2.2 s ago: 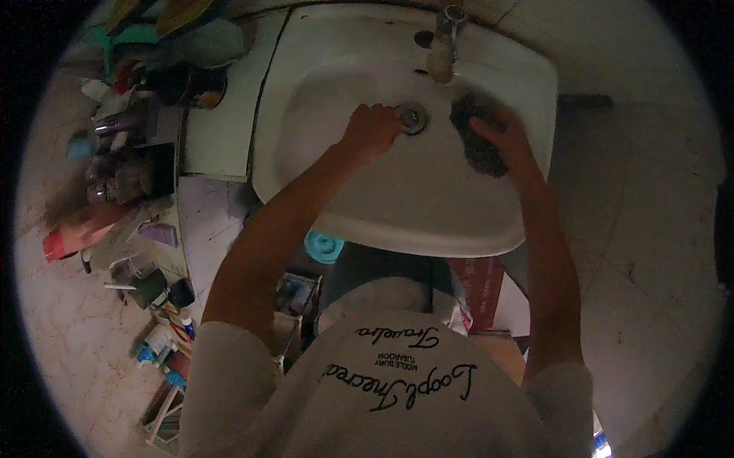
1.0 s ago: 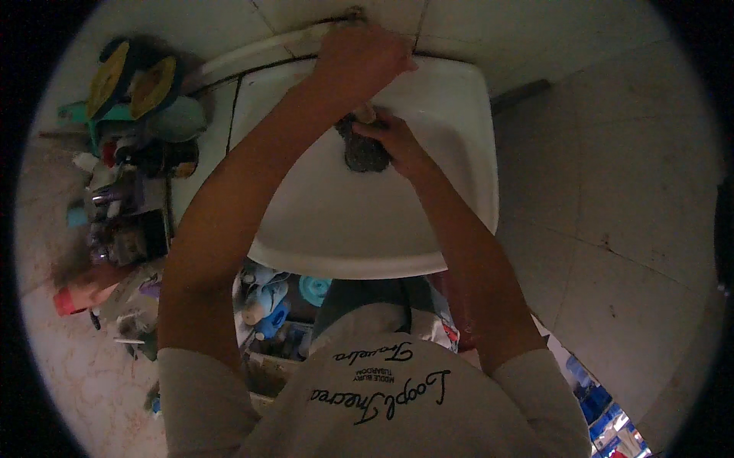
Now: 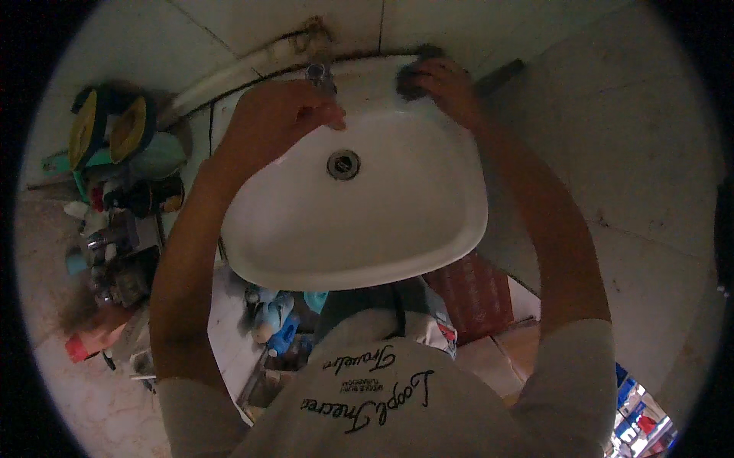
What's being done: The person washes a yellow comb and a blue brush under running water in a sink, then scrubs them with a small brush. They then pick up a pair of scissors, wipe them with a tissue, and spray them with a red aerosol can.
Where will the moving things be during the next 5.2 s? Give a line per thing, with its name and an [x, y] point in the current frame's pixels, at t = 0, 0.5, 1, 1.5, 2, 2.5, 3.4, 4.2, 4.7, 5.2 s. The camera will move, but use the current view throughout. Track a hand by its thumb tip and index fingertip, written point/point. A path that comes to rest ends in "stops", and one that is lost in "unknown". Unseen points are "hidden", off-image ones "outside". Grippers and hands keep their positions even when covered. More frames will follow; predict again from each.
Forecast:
dark gray scouring pad: [417, 76] [370, 193] [386, 160] [399, 87] [411, 82] stops
metal faucet handle: [321, 78] [318, 74] [322, 78] [326, 83] [332, 83] [320, 97] stops
left hand: [336, 111]/[330, 112] [329, 116]/[329, 107] [338, 119]/[332, 111] [305, 147]/[311, 140] [358, 123]/[376, 126] [334, 130]/[355, 135] [350, 136]/[366, 138] [357, 131]/[364, 131] [350, 161]/[343, 158] [375, 209]/[371, 200]
right hand: [429, 88]/[417, 79] [379, 190]/[371, 177] [374, 164]/[366, 149] [366, 107]/[378, 63] [387, 102]/[383, 92] [342, 162]/[337, 161] [318, 174]/[326, 178] [376, 126]/[373, 117] [353, 94]/[349, 77] [350, 189]/[352, 171]

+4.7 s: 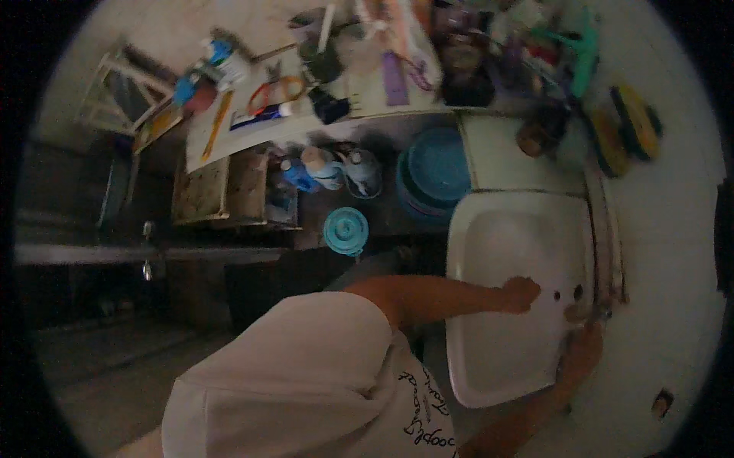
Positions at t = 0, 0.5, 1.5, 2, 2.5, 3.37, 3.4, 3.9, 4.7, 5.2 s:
yellow comb: [217, 124] [217, 124] [217, 124] [217, 124] [224, 114] [184, 152] [191, 147] [253, 130] [475, 222] [543, 276]
blue scrub brush with white bristles: hidden hidden hidden hidden hidden hidden hidden [549, 84] [586, 192] [604, 303]
scissors with red and yellow handles: [275, 89] [275, 89] [275, 89] [292, 80] [270, 98] [275, 93] stops
left hand: [524, 305]/[525, 299] [496, 330]/[501, 327] [242, 302]/[241, 303] [244, 311]/[243, 314] [221, 138]/[215, 136] [196, 177]/[205, 171] [200, 178]/[209, 171] [265, 174]/[271, 172] [437, 219]/[424, 227] [520, 272]/[512, 275]
right hand: [582, 328]/[591, 323] [527, 322]/[528, 316] [271, 103]/[285, 91] [290, 91]/[314, 71] [274, 109]/[288, 98] [421, 145]/[429, 132] [465, 145]/[472, 133] [535, 65]/[542, 56] [555, 213]/[545, 214] [577, 296]/[569, 287]

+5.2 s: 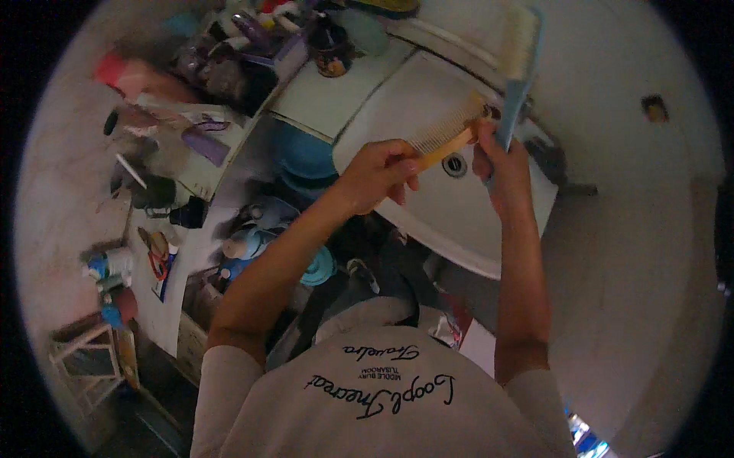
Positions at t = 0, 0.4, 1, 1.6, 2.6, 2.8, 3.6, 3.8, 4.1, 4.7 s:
yellow comb: [439, 145] [429, 107] [387, 102] [371, 87] [357, 83] [362, 98] [469, 136] [496, 158] [497, 207] [486, 178]
blue scrub brush with white bristles: [512, 105] [456, 107] [435, 93] [421, 79] [407, 75] [414, 91] [513, 152] [538, 177] [529, 218] [506, 180]
dark pump bottle: [329, 48] [329, 48] [340, 60] [343, 72] [339, 73] [344, 72] [323, 47] [322, 46] stops
left hand: [420, 163]/[420, 171] [407, 113]/[408, 112] [346, 26]/[352, 11] [386, 4]/[374, 5] [382, 8]/[377, 4] [378, 6]/outside [319, 24]/[328, 12] [307, 21]/[319, 2] [461, 73]/[484, 62] [526, 124]/[526, 121]
right hand: [483, 127]/[472, 127] [410, 127]/[407, 127] [389, 113]/[385, 116] [372, 94]/[366, 99] [356, 94]/[353, 97] [359, 115]/[356, 120] [464, 156]/[460, 158] [489, 180]/[484, 179] [492, 227]/[486, 227] [486, 191]/[474, 193]

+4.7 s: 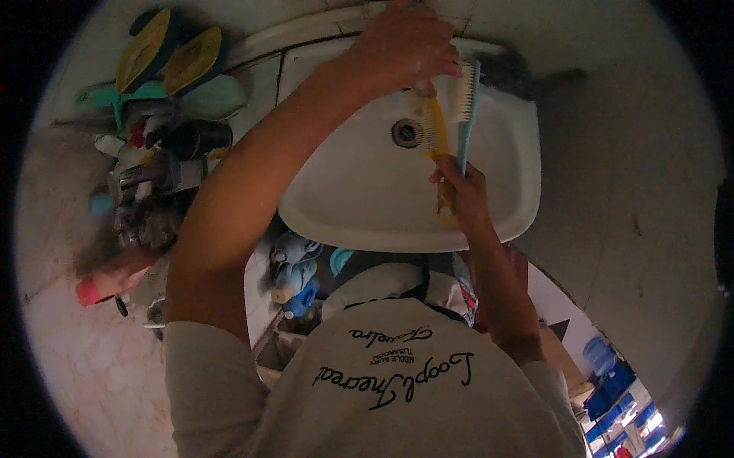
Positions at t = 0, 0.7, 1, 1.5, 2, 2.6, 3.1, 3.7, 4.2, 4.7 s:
yellow comb: [438, 145] [457, 144] [434, 167] [408, 181] [431, 174] [433, 179] [422, 179] [412, 181] [419, 184] [419, 177]
blue scrub brush with white bristles: [464, 128] [494, 137] [469, 167] [492, 177] [426, 197] [472, 144] [446, 150] [442, 166] [457, 151] [462, 144]
left hand: [439, 61]/[438, 58] [422, 61]/[433, 41] [423, 184]/[432, 190] [409, 198]/[421, 195] [416, 203]/[414, 208] [430, 198]/[427, 206] [421, 196]/[420, 205] [407, 201]/[405, 210] [414, 202]/[410, 211] [410, 197]/[407, 200]
right hand: [446, 158]/[438, 162] [462, 166]/[453, 163] [431, 194]/[421, 196] [471, 200]/[499, 169] [443, 210]/[438, 187] [468, 183]/[463, 161] [460, 180]/[452, 151] [470, 192]/[454, 168] [465, 178]/[454, 153] [474, 173]/[470, 148]

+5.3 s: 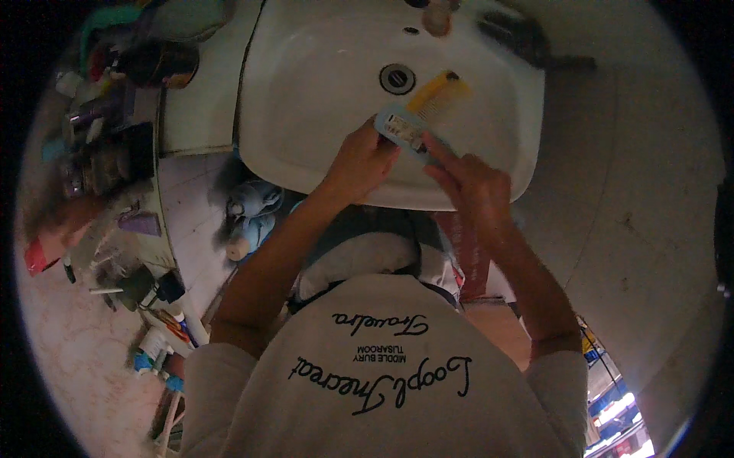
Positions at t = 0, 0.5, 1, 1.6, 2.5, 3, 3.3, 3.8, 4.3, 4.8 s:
yellow comb: [424, 101] [399, 99] [402, 109] [409, 108] [409, 112] [387, 126] [396, 86] [402, 118] [353, 105] [331, 101]
blue scrub brush with white bristles: [419, 143] [467, 106] [421, 103] [425, 104] [421, 118] [417, 100] [395, 132] [478, 81] [479, 109] [397, 109]
left hand: [399, 143]/[395, 137] [386, 121]/[389, 119] [387, 131]/[393, 130] [389, 127]/[394, 129] [382, 127]/[386, 137] [379, 125]/[379, 152] [377, 127]/[381, 145] [399, 134]/[398, 158] [370, 77]/[423, 82] [337, 73]/[394, 58]
right hand: [449, 162]/[444, 135] [474, 124]/[482, 94] [423, 155]/[418, 129] [427, 160]/[422, 130] [443, 158]/[441, 121] [438, 131]/[442, 94] [413, 152]/[416, 115] [464, 91]/[474, 73] [453, 109]/[460, 103] [398, 130]/[408, 97]

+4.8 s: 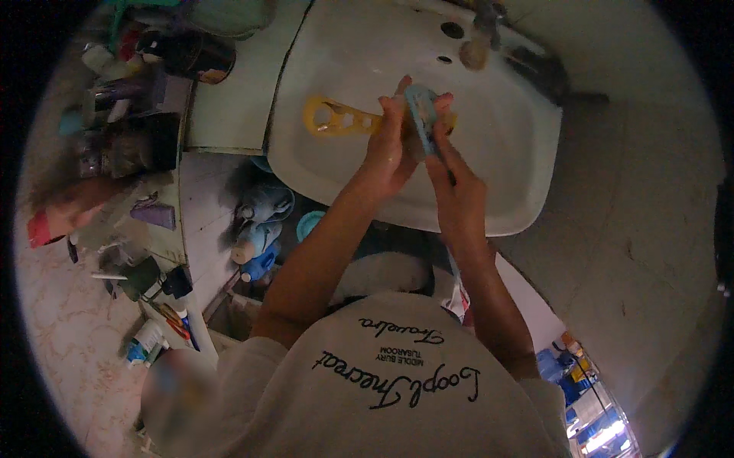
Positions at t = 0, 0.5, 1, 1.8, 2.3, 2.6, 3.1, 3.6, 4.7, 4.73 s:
yellow comb: [367, 120] [368, 121] [345, 115] [356, 113] [345, 108] [340, 107] [328, 119] [314, 112] [337, 123] [341, 125]
blue scrub brush with white bristles: [428, 135] [421, 103] [429, 101] [410, 118] [405, 124] [405, 122] [440, 106] [398, 132] [408, 115] [412, 107]
left hand: [378, 95]/[428, 85] [370, 99]/[427, 85] [343, 92]/[396, 72] [361, 93]/[426, 88] [345, 88]/[412, 79] [329, 85]/[390, 67] [340, 98]/[409, 95] [348, 91]/[371, 64] [378, 104]/[397, 85] [381, 107]/[401, 88]
right hand: [427, 155]/[439, 124] [423, 126]/[433, 95] [433, 128]/[441, 100] [420, 138]/[427, 113] [418, 140]/[423, 114] [411, 143]/[423, 110] [436, 113]/[450, 81] [403, 153]/[411, 122] [409, 142]/[418, 113] [418, 131]/[429, 103]

